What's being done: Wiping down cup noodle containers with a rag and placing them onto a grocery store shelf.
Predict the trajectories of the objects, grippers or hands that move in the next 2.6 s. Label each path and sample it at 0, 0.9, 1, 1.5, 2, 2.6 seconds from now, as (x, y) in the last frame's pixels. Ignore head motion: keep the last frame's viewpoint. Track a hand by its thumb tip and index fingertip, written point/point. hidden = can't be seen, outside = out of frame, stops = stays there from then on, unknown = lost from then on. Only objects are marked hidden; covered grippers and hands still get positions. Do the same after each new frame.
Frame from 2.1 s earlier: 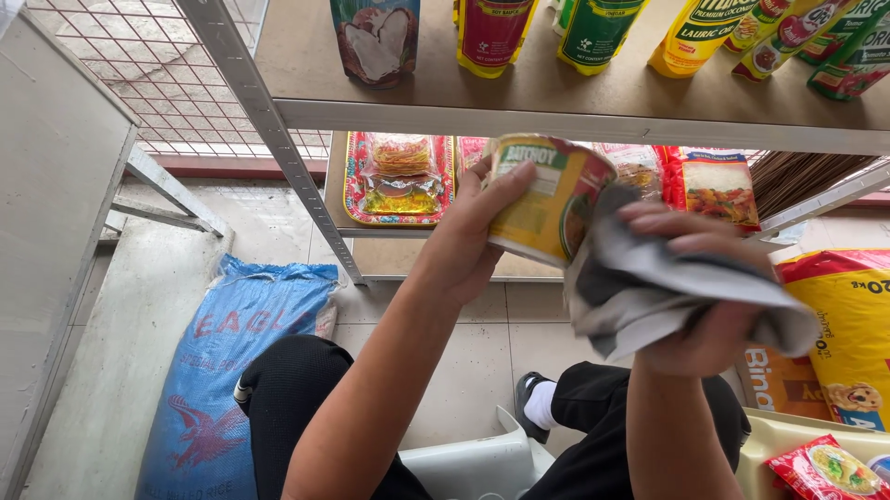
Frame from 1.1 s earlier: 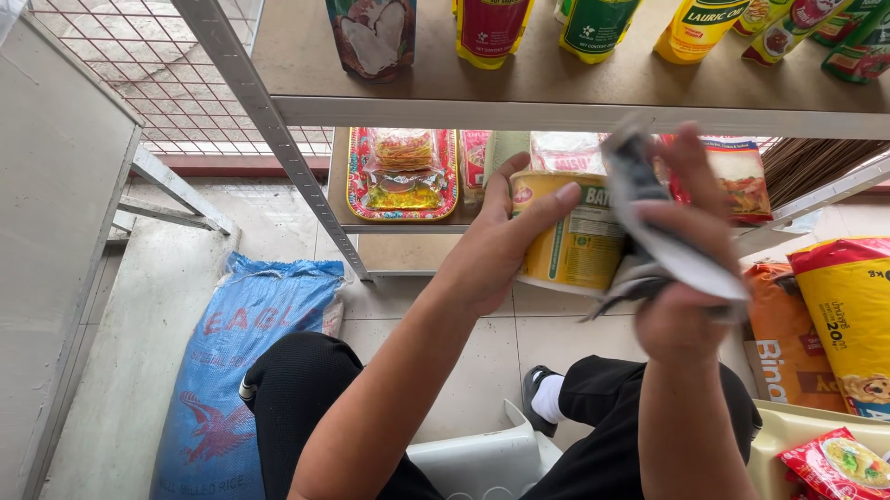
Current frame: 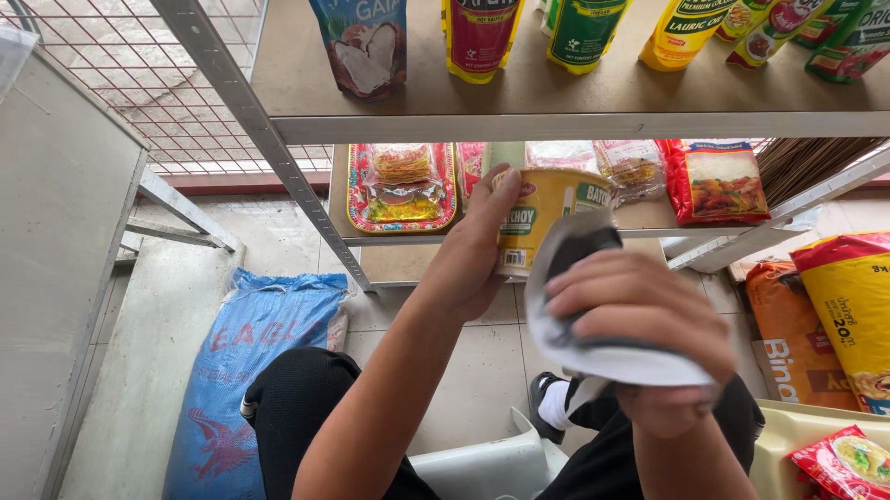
yellow Batchoy noodle cup: (552, 222) (552, 241) (533, 228) (576, 231) (582, 245) (504, 180)
grey and white rag: (598, 306) (625, 264) (577, 261) (705, 254) (682, 206) (518, 292)
left hand: (507, 175)/(529, 165) (532, 191)/(520, 161) (501, 173)/(539, 192) (591, 309)/(534, 133) (590, 326)/(535, 128) (450, 171)/(501, 153)
right hand: (649, 388)/(561, 332) (721, 342)/(606, 245) (648, 347)/(562, 262) (862, 299)/(681, 227) (715, 195)/(696, 169) (518, 321)/(509, 270)

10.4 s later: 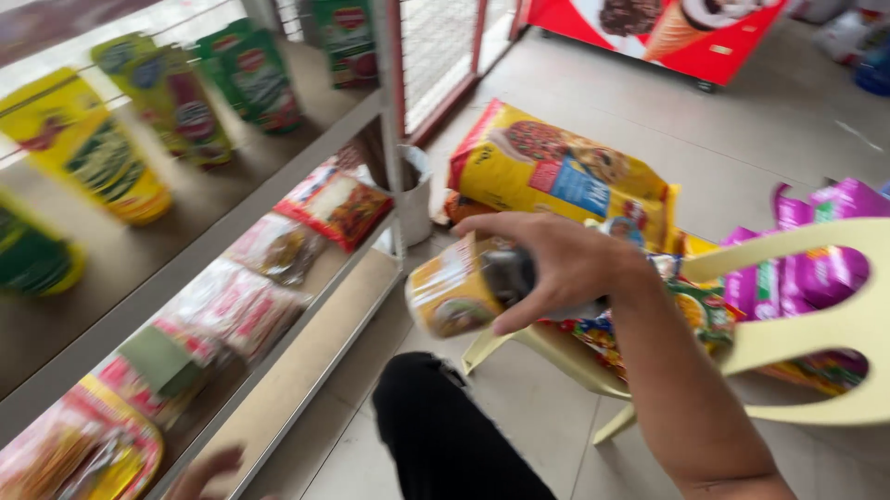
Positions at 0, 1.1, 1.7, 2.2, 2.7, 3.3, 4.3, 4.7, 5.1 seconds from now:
yellow Spicy Bulalo noodle cup: (459, 287) hidden (120, 489) (100, 493) (123, 483) (128, 470) (118, 469) (98, 458) (114, 453)
grey and white rag: (526, 278) outside (102, 463) (107, 473) (160, 432) (147, 395) (136, 443) (119, 451) (145, 416)
right hand: (500, 337)/(456, 235) outside outside/(54, 425) outside/(64, 422) (161, 476)/(122, 392) (141, 459)/(119, 391) outside/(100, 411) outside/(95, 401) (135, 473)/(121, 390)

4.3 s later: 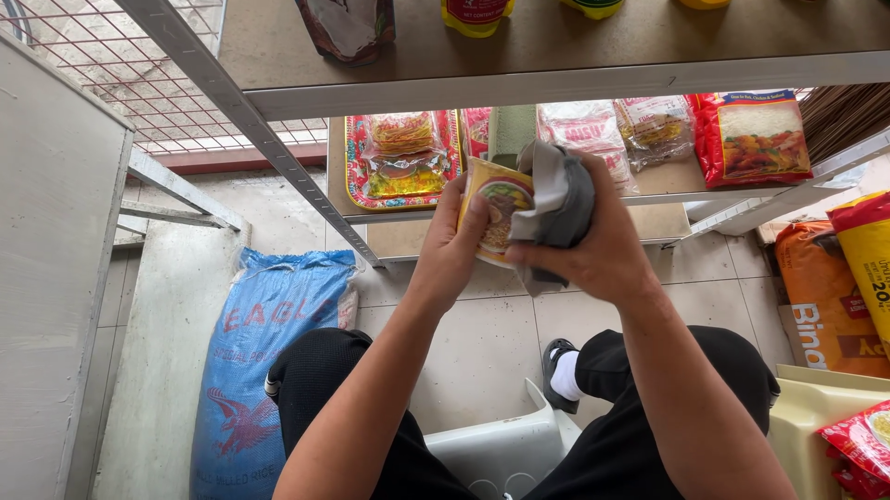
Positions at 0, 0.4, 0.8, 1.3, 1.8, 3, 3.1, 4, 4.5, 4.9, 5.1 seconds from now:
yellow Spicy Bulalo noodle cup: (501, 210) (502, 191) (509, 197) (505, 191) (507, 198) (503, 193) (515, 201) (499, 206) (505, 198) (496, 199) (520, 200)
grey and white rag: (555, 208) (549, 204) (571, 195) (557, 197) (593, 177) (559, 195) (602, 181) (559, 199) (558, 199) (543, 210) (622, 167)
left hand: (479, 199)/(490, 176) (460, 192)/(501, 176) (478, 202)/(490, 171) (486, 204)/(483, 170) (478, 201)/(484, 172) (488, 199)/(479, 162) (498, 206)/(484, 164) (477, 196)/(481, 175) (468, 187)/(497, 176) (479, 193)/(491, 175) (481, 197)/(500, 179)
right hand: (519, 244)/(556, 163) (514, 242)/(565, 154) (534, 227)/(571, 160) (529, 231)/(560, 156) (545, 205)/(574, 162) (513, 227)/(553, 157) (554, 197)/(577, 168) (523, 233)/(557, 164) (522, 237)/(554, 167) (499, 251)/(543, 164) (562, 196)/(588, 174)

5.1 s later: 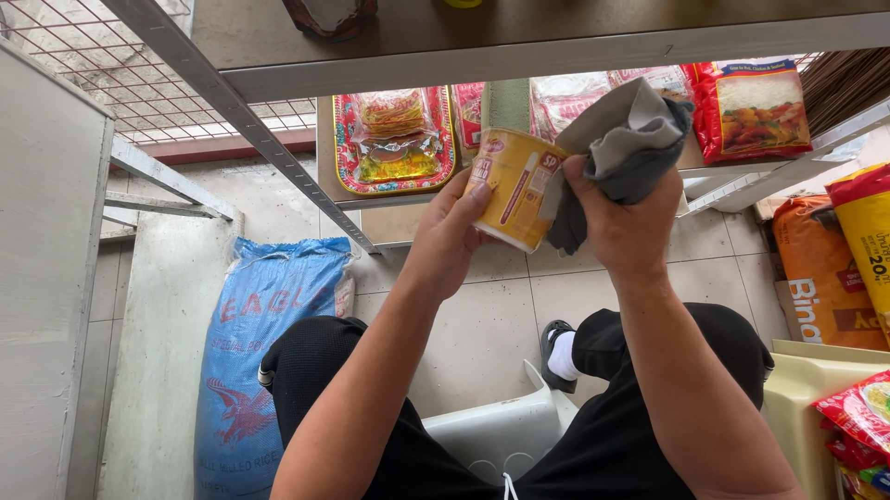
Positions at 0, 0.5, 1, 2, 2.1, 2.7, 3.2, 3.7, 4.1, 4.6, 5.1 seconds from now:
grey and white rag: (622, 153) (609, 155) (603, 160) (557, 185) (568, 184) (583, 169) (594, 167) (566, 187) (567, 183) (582, 174) (611, 163)
left hand: (478, 186)/(497, 167) (489, 191)/(489, 162) (493, 190)/(481, 152) (502, 202)/(484, 157) (504, 202)/(485, 155) (488, 189)/(480, 145) (511, 203)/(487, 144) (507, 199)/(482, 153) (503, 199)/(475, 153) (481, 188)/(496, 164) (470, 187)/(495, 164)
right hand: (560, 184)/(586, 160) (551, 190)/(589, 144) (554, 178)/(612, 124) (536, 214)/(580, 137) (536, 222)/(574, 146) (544, 202)/(566, 151) (544, 203)/(575, 152) (524, 223)/(560, 154) (521, 226)/(557, 152) (531, 216)/(555, 163) (554, 193)/(567, 169)

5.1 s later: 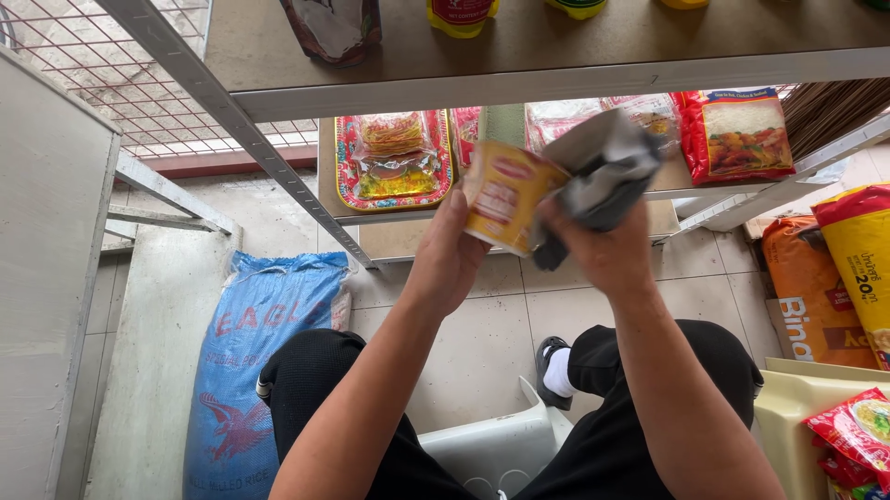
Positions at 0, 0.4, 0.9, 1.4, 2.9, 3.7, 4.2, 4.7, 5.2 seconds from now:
grey and white rag: (601, 178) (601, 183) (605, 181) (602, 187) (547, 199) (593, 172) (608, 172) (570, 184) (588, 173)
left hand: (465, 199)/(489, 178) (490, 211)/(487, 174) (504, 222)/(482, 168) (501, 229)/(478, 163) (499, 218)/(493, 175) (505, 226)/(505, 176) (510, 235)/(503, 180) (488, 213)/(493, 177) (485, 215)/(497, 178)
right hand: (546, 206)/(558, 183) (546, 207)/(560, 186) (548, 207)/(562, 190) (557, 204)/(558, 197) (515, 249)/(568, 154) (588, 199)/(592, 146) (579, 196)/(586, 164) (550, 229)/(549, 187) (552, 202)/(572, 153)

